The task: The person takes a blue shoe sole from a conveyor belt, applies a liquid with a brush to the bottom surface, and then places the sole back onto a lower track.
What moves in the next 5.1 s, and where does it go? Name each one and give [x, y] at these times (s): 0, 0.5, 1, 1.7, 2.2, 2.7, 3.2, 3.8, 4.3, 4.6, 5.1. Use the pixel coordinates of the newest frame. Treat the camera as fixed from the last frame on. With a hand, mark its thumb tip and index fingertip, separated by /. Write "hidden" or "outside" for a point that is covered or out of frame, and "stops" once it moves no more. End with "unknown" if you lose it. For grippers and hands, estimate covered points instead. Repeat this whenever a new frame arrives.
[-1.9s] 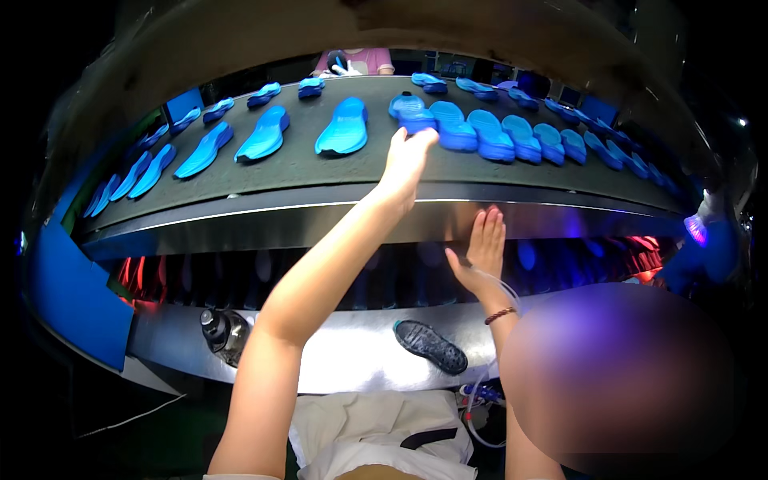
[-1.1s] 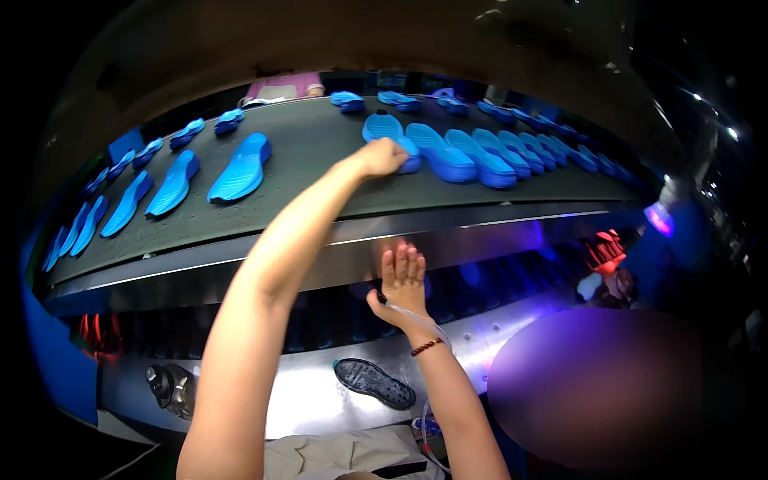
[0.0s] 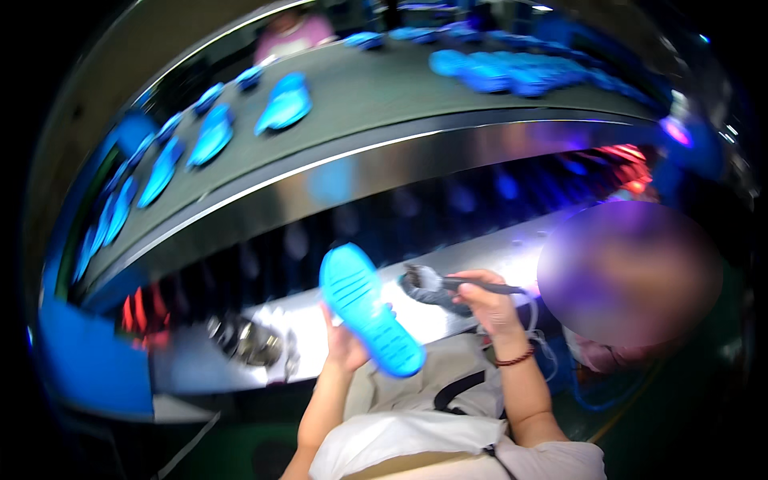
blue shoe sole: [370, 312] [387, 328] [373, 328] [352, 306] [321, 293] [326, 281] [409, 303] [388, 332] [349, 308] [358, 313] [335, 311]
black brush with tube: [462, 283] [403, 276] [418, 306] [426, 333] [433, 333] [428, 322] [429, 352] [448, 338] [441, 317] [434, 366] [437, 331]
left hand: [318, 302]/[374, 289] [338, 314]/[391, 295] [318, 315]/[375, 296] [297, 308]/[361, 277] [262, 303]/[324, 263] [265, 289]/[332, 250] [369, 305]/[402, 301] [349, 314]/[378, 317] [291, 289]/[350, 272] [300, 292]/[358, 272] [266, 295]/[329, 266]
right hand: [464, 287]/[455, 274] [392, 276]/[388, 269] [405, 314]/[397, 306] [421, 345]/[408, 334] [424, 346]/[413, 334] [433, 325]/[423, 315] [424, 364]/[407, 356] [450, 351]/[433, 344] [437, 326]/[427, 312] [417, 367]/[408, 360] [432, 355]/[420, 342]

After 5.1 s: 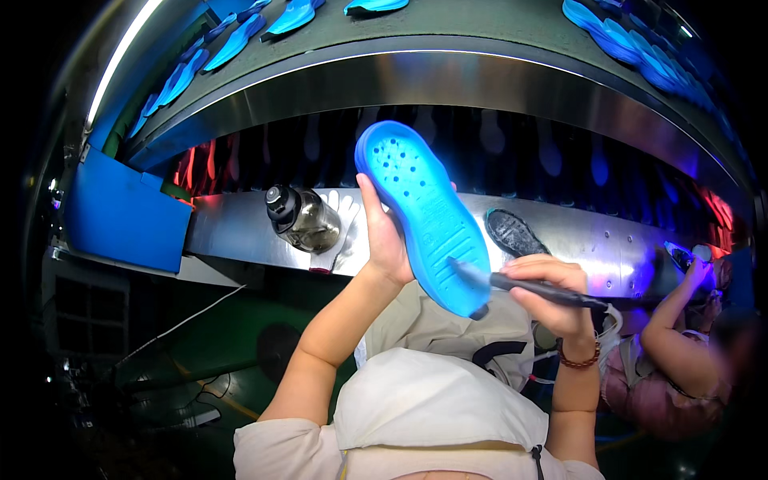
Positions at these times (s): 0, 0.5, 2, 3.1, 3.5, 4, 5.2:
blue shoe sole: [425, 220] [475, 215] [503, 250] [487, 218] [474, 230] [511, 151] outside
blue shoe sole: [583, 18] [583, 18] [583, 18] [583, 18] [583, 18] [583, 18] [583, 59]
black brush with tube: [528, 286] [515, 290] [530, 300] [528, 248] [540, 207] [575, 275] [596, 268]
left hand: [354, 177]/[435, 169] [415, 202]/[464, 186] [479, 216]/[503, 235] [448, 199]/[482, 209] [447, 212]/[477, 218] [445, 135]/[486, 137] [524, 91]/[517, 73]
right hand: [511, 308]/[508, 290] [510, 293]/[506, 278] [521, 313]/[513, 300] [517, 246]/[508, 237] [526, 209]/[529, 198] [602, 266]/[564, 257] [594, 264]/[594, 254]

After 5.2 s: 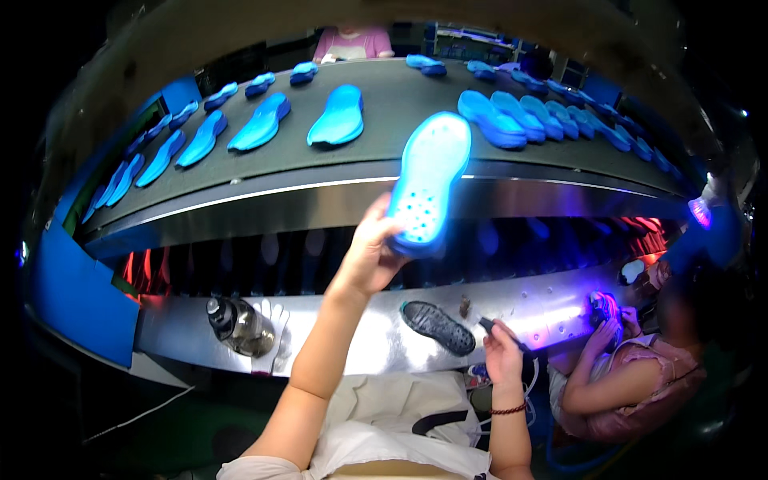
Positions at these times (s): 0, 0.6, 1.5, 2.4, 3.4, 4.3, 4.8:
blue shoe sole: [428, 182] [381, 341] [372, 342] [324, 303] [389, 349] [333, 328] [340, 333]
black brush with tube: [499, 330] [434, 308] [411, 314] [414, 366] [427, 370] [430, 355] [418, 355]
left hand: [391, 215]/[391, 194] [336, 313]/[398, 315] [327, 310]/[386, 307] [266, 298]/[336, 277] [362, 335]/[391, 342] [294, 297]/[353, 292] [280, 301]/[349, 286]
right hand: [496, 327]/[495, 318] [437, 312]/[432, 300] [402, 335]/[399, 320] [408, 374]/[401, 359] [422, 382]/[409, 374] [423, 363]/[417, 346] [402, 375]/[395, 361]

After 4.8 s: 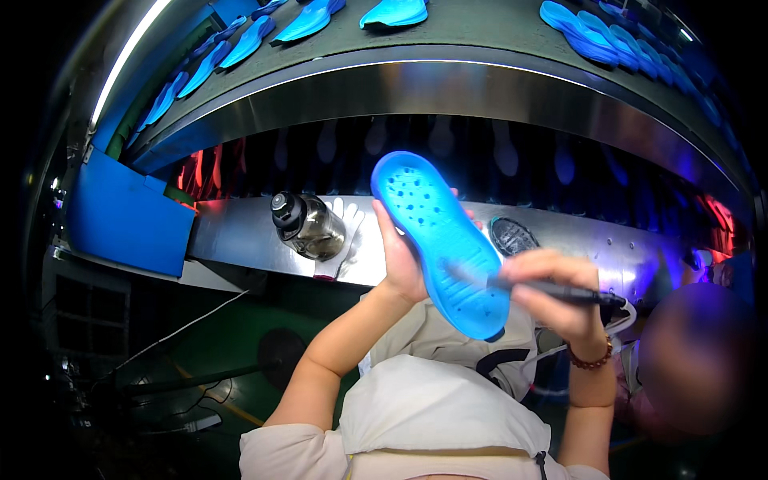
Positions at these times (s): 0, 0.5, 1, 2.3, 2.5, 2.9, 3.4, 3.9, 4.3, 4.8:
blue shoe sole: [440, 245] [441, 246] [453, 192] [514, 262] [504, 269] [507, 242] [497, 213] [496, 1] outside outside
blue shoe sole: [578, 30] [578, 30] [578, 30] [578, 30] [578, 30] [578, 30] [578, 30] [578, 30] [552, 2] [625, 20]
black brush with tube: [532, 287] [522, 331] [528, 281] [557, 305] [574, 310] [556, 269] [577, 282] [608, 177] [590, 166] [585, 156]
left hand: [368, 200]/[453, 190] [369, 197]/[454, 195] [390, 168]/[467, 166] [494, 219]/[506, 250] [493, 228]/[499, 255] [464, 210]/[496, 227] [448, 187]/[484, 200] outside/[500, 15] [564, 53]/[557, 35] [635, 60]/[637, 59]
right hand: [508, 307]/[505, 290] [509, 334]/[502, 313] [535, 288]/[528, 271] [543, 324]/[532, 311] [556, 320]/[545, 306] [557, 277]/[547, 258] [573, 280]/[563, 269] [591, 165]/[630, 125] [573, 153]/[613, 120] [575, 151]/[609, 120]

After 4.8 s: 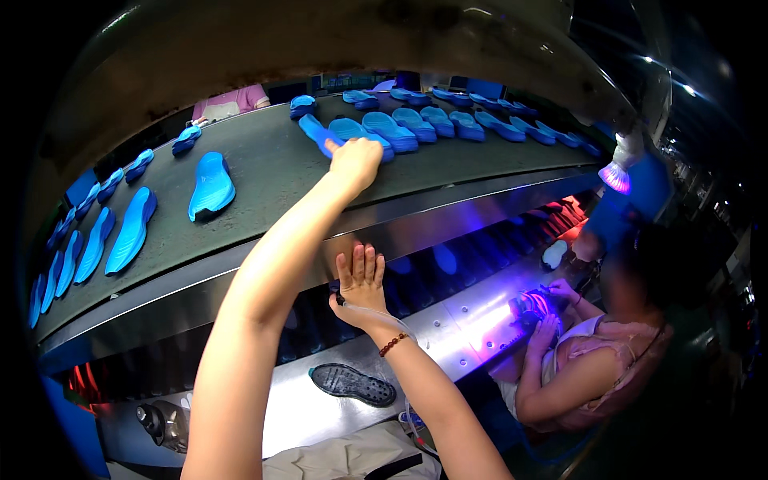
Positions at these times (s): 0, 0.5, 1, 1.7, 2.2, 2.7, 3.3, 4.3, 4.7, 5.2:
blue shoe sole: [324, 138] [325, 151] [267, 280] [292, 419] [268, 416] [282, 423] [223, 404] [274, 405] [293, 445] [263, 439]
black brush with tube: [338, 295] [342, 296] [362, 358] [320, 380] [330, 451] [310, 413] [321, 441] [317, 451] [337, 467] [333, 442]
left hand: [362, 164]/[367, 159] [345, 178]/[330, 170] [245, 340]/[255, 309] [255, 400]/[307, 392] [233, 399]/[280, 390] [241, 400]/[291, 387] [185, 401]/[237, 375] [241, 417]/[277, 402] [265, 429]/[300, 425] [215, 418]/[259, 418]
right hand: [334, 290]/[342, 254] [338, 285]/[343, 249] [344, 351]/[352, 345] [319, 381]/[312, 372] [314, 452]/[307, 444] [305, 430]/[296, 418] [319, 449]/[307, 440] [313, 461]/[299, 450] [335, 473]/[316, 469] [336, 452]/[322, 443]

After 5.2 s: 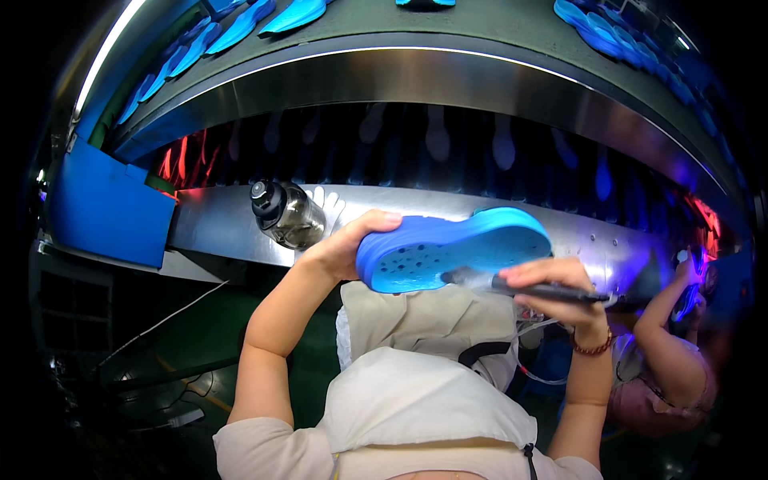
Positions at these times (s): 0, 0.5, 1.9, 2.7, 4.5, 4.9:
blue shoe sole: [454, 251] [443, 238] [446, 165] [484, 262] outside outside
black brush with tube: [526, 287] [494, 281] [494, 313] [531, 325] [593, 173] [573, 148]
left hand: [395, 206]/[435, 229] [396, 198]/[462, 205] [391, 176]/[451, 169] [471, 228]/[493, 238] outside/[490, 11] [595, 47]/[585, 8]
right hand: [519, 300]/[514, 282] [480, 282]/[478, 267] [487, 315]/[479, 292] [514, 327]/[498, 314] [583, 157]/[608, 127] [561, 145]/[597, 114]

